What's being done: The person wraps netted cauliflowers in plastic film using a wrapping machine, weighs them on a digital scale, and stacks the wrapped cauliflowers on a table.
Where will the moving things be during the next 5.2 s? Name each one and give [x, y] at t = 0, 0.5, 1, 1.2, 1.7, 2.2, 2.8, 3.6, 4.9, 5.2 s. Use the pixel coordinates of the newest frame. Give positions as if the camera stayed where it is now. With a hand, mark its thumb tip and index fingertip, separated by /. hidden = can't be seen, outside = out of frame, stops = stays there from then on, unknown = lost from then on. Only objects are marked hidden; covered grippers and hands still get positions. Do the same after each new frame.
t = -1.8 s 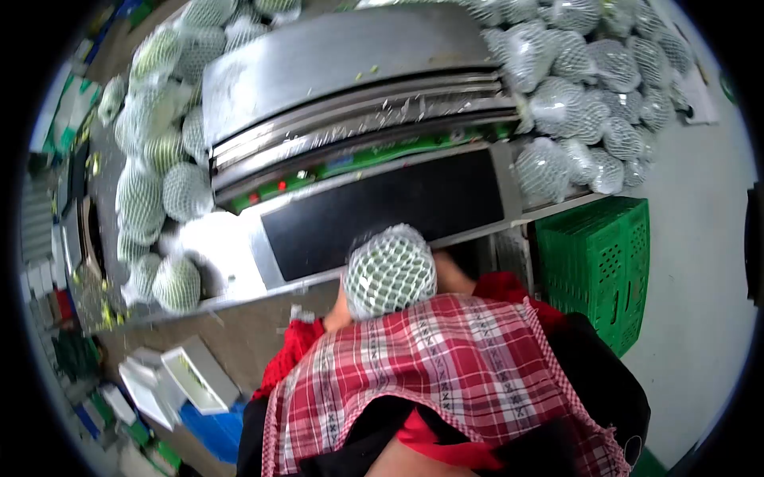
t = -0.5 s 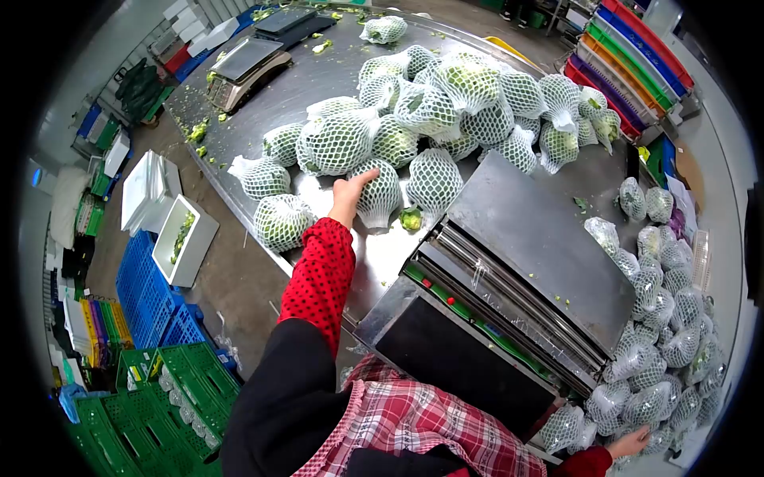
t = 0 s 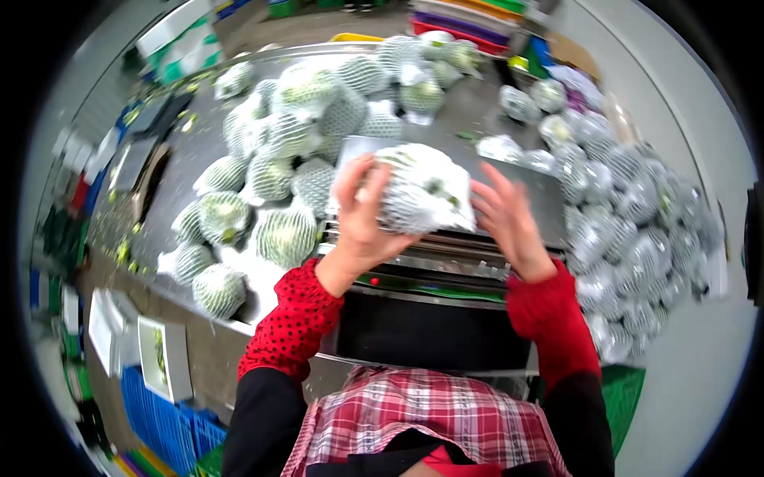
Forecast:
netted cauliflower: [415, 191] [456, 193] [456, 193] [456, 193] [475, 211] [454, 318] [429, 380] [302, 342] [161, 219] [161, 219]
digital scale with steel tray and keypad: [138, 173] [138, 173] [138, 173] [138, 173] [138, 173] [138, 173] [138, 173] [138, 173] [136, 173] [145, 198]
left hand: [419, 221]/[382, 164] [383, 240]/[354, 242] [348, 239]/[344, 272] [399, 156]/[400, 163] [437, 220]/[452, 180] [399, 327]/[408, 331] [405, 383]/[402, 378] [270, 364]/[264, 320] [136, 192]/[135, 191] [149, 212]/[148, 211]
right hand: [509, 186]/[481, 171] [547, 248]/[548, 251] [608, 244]/[599, 259] [519, 160]/[513, 166] [500, 223]/[502, 185] [511, 348]/[497, 344] [448, 389]/[449, 388] [325, 352]/[309, 330] [202, 269]/[209, 276] [200, 273]/[207, 280]

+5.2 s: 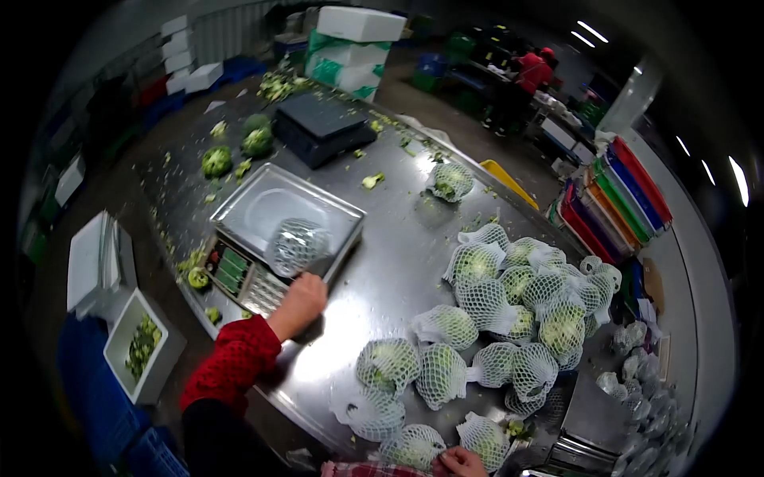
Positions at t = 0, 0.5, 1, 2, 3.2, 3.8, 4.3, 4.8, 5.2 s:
netted cauliflower: [297, 248] [297, 248] [297, 248] [590, 450] outside outside stops
netted cauliflower: [483, 441] [483, 441] [483, 441] [483, 441] [483, 441] [566, 436] [617, 431] stops
digital scale with steel tray and keypad: [282, 236] [313, 316] [337, 309] stops
left hand: [317, 296]/[314, 292] [334, 415]/[330, 408] outside outside/[618, 445] [519, 457]/[513, 446] [571, 449]/[565, 435] [620, 432]/[609, 417] [578, 453]/[570, 456] [658, 443]/[650, 455]
right hand: [443, 456]/[440, 460] outside outside outside outside [586, 476]/[616, 445] [632, 443]/[633, 431] [607, 464]/[610, 468] [663, 454]/[657, 462]

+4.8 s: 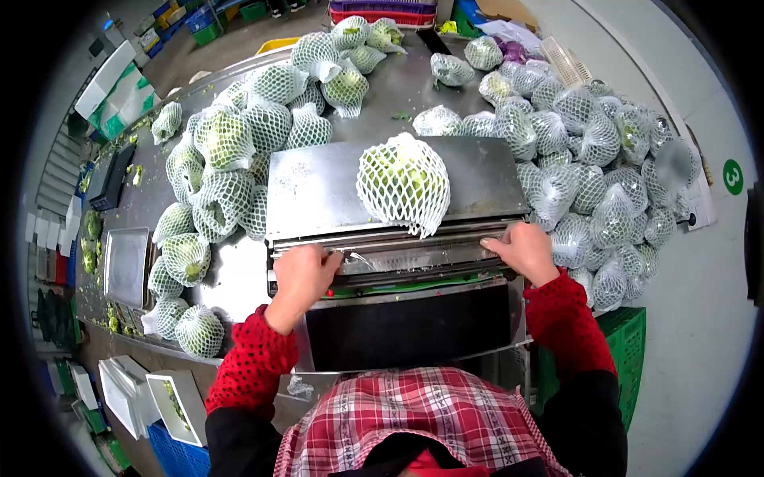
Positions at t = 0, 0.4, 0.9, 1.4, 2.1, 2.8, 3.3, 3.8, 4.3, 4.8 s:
netted cauliflower: [403, 182] [403, 182] [398, 179] [404, 324] [395, 378] [621, 327] [656, 241] hidden hidden hidden
netted cauliflower: [186, 258] [186, 258] [186, 258] [186, 258] [186, 258] hidden hidden [181, 259] [179, 247] [398, 172]
left hand: [334, 256]/[323, 266] [257, 187]/[270, 230] [356, 189]/[373, 152] [355, 342]/[371, 335] [387, 367]/[382, 370] [592, 386]/[598, 352] [517, 315]/[510, 305] [184, 275]/[169, 295] [167, 275]/[160, 274] [383, 188]/[351, 167]
right hand: [489, 242]/[513, 247] [575, 185]/[567, 212] [438, 184]/[430, 148] [461, 325]/[451, 327] [401, 375]/[398, 369] [648, 338]/[635, 314] [661, 254]/[667, 252] [667, 233]/[673, 235] [499, 251]/[497, 224] [435, 179]/[445, 140]

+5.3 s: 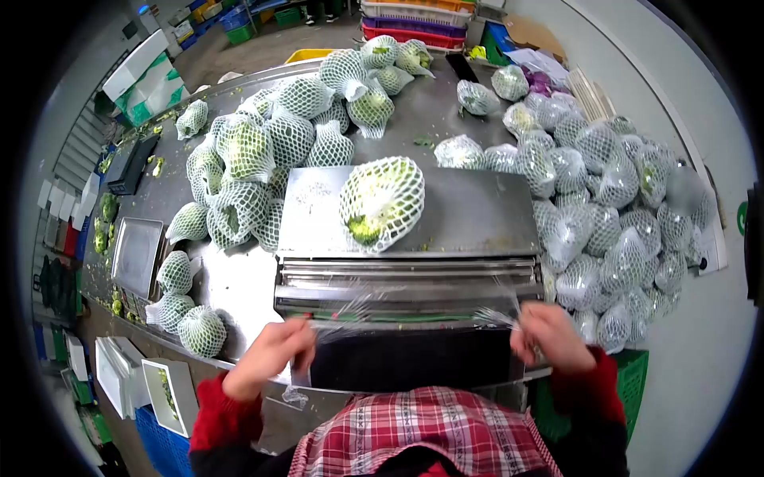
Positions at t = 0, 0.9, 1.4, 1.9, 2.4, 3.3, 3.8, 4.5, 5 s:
netted cauliflower: [382, 203] [416, 262] [421, 367] [414, 407] [569, 402] [659, 310] hidden hidden hidden
netted cauliflower: [202, 330] [202, 330] [202, 330] [202, 330] [202, 330] [202, 330] [202, 330] [335, 212] [400, 213]
left hand: [311, 330]/[306, 353] [373, 285]/[380, 233] [350, 375]/[360, 384] [411, 385]/[407, 369] [559, 389]/[549, 365] [565, 375]/[558, 367] unknown
right hand: [522, 316]/[523, 338] [465, 273]/[467, 220] [502, 354]/[490, 359] [414, 400]/[412, 394] [579, 411]/[579, 388] [664, 318]/[658, 323] unknown

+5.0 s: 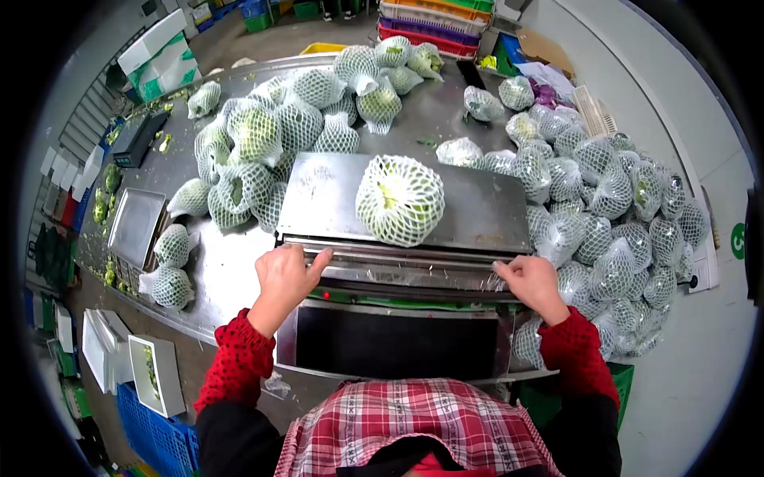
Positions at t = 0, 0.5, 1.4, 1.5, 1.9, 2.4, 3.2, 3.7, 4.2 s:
netted cauliflower: [400, 200] [400, 200] [406, 323] [404, 332] [393, 392] [364, 410] [679, 319] hidden hidden
left hand: [331, 250]/[306, 250] [249, 230]/[265, 248] [364, 335]/[371, 321] [350, 331]/[366, 336] [310, 379]/[312, 392] [401, 383]/[403, 363] [535, 374]/[534, 368] [551, 366]/[548, 345] [167, 278]/[152, 305]
right hand: [495, 266]/[506, 269] [503, 222]/[497, 233] [450, 338]/[444, 331] [463, 347]/[450, 354] [490, 372]/[486, 380] [372, 407]/[367, 389] [689, 331]/[681, 329] [665, 314]/[668, 313] [639, 293]/[650, 292]

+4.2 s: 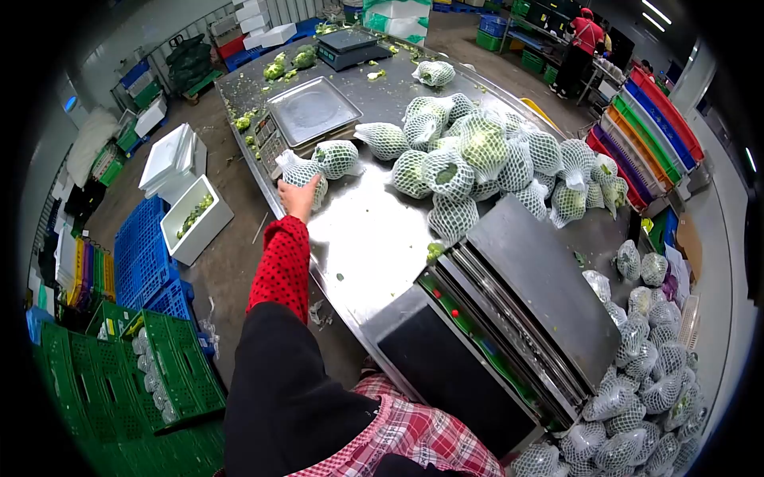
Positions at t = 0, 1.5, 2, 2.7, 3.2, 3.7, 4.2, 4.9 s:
netted cauliflower: [304, 180] [568, 300] [582, 305] [579, 314] [579, 314] [579, 312] [559, 355] [448, 424]
left hand: [315, 177]/[277, 182] [546, 307]/[573, 267] [578, 262]/[569, 239] [560, 294]/[555, 265] [497, 335]/[479, 343] [562, 278]/[590, 276] [535, 349]/[570, 325] [391, 356]/[383, 374]
right hand: [630, 473]/outside [574, 320]/[595, 302] [575, 336]/[580, 327] [610, 348]/[613, 336] [570, 428]/[559, 441] [604, 331]/[609, 317] [577, 383]/[582, 360] [516, 451]/[503, 457]

